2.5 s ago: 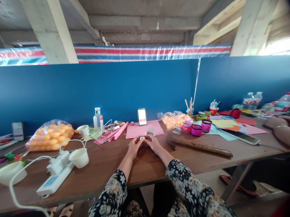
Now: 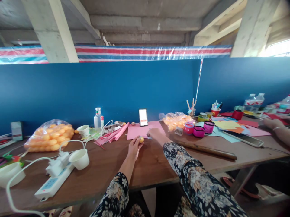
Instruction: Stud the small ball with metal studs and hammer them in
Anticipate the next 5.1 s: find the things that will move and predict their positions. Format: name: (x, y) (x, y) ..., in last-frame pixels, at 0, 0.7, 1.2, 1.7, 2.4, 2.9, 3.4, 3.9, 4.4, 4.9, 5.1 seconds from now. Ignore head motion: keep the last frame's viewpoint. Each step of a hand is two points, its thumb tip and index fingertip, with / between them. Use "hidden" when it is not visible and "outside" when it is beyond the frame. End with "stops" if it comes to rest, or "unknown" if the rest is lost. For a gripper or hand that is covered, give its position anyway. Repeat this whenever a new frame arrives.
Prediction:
right hand: (151, 137)/(150, 136) (152, 136)/(152, 136) (152, 135)/(151, 135) (148, 134)/(148, 135) (144, 142)/(145, 145) stops

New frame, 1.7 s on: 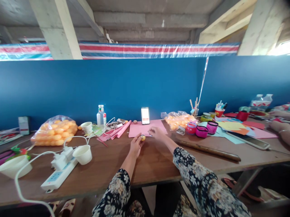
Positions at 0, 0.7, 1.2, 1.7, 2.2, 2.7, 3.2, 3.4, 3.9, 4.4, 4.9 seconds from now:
right hand: (150, 132)/(150, 133) (145, 140)/(147, 143) (146, 140)/(145, 141) stops

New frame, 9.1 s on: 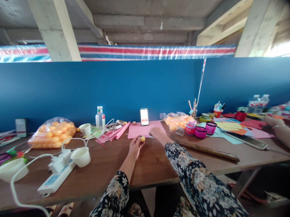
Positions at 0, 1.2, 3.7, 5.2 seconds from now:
left hand: (140, 137)/(141, 135) (140, 137)/(140, 135) (143, 139)/(141, 135) (146, 141)/(143, 134)

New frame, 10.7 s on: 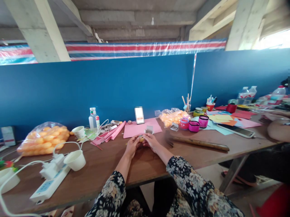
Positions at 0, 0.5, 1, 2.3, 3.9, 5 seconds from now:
wooden-handled claw hammer: (195, 142) (195, 142) (195, 142) (195, 142) (195, 142) (162, 151)
right hand: (142, 136)/(141, 135) (142, 139)/(141, 135) (142, 139)/(141, 135) (143, 136)/(142, 135) (177, 141)/(173, 138) (147, 135)/(150, 140)

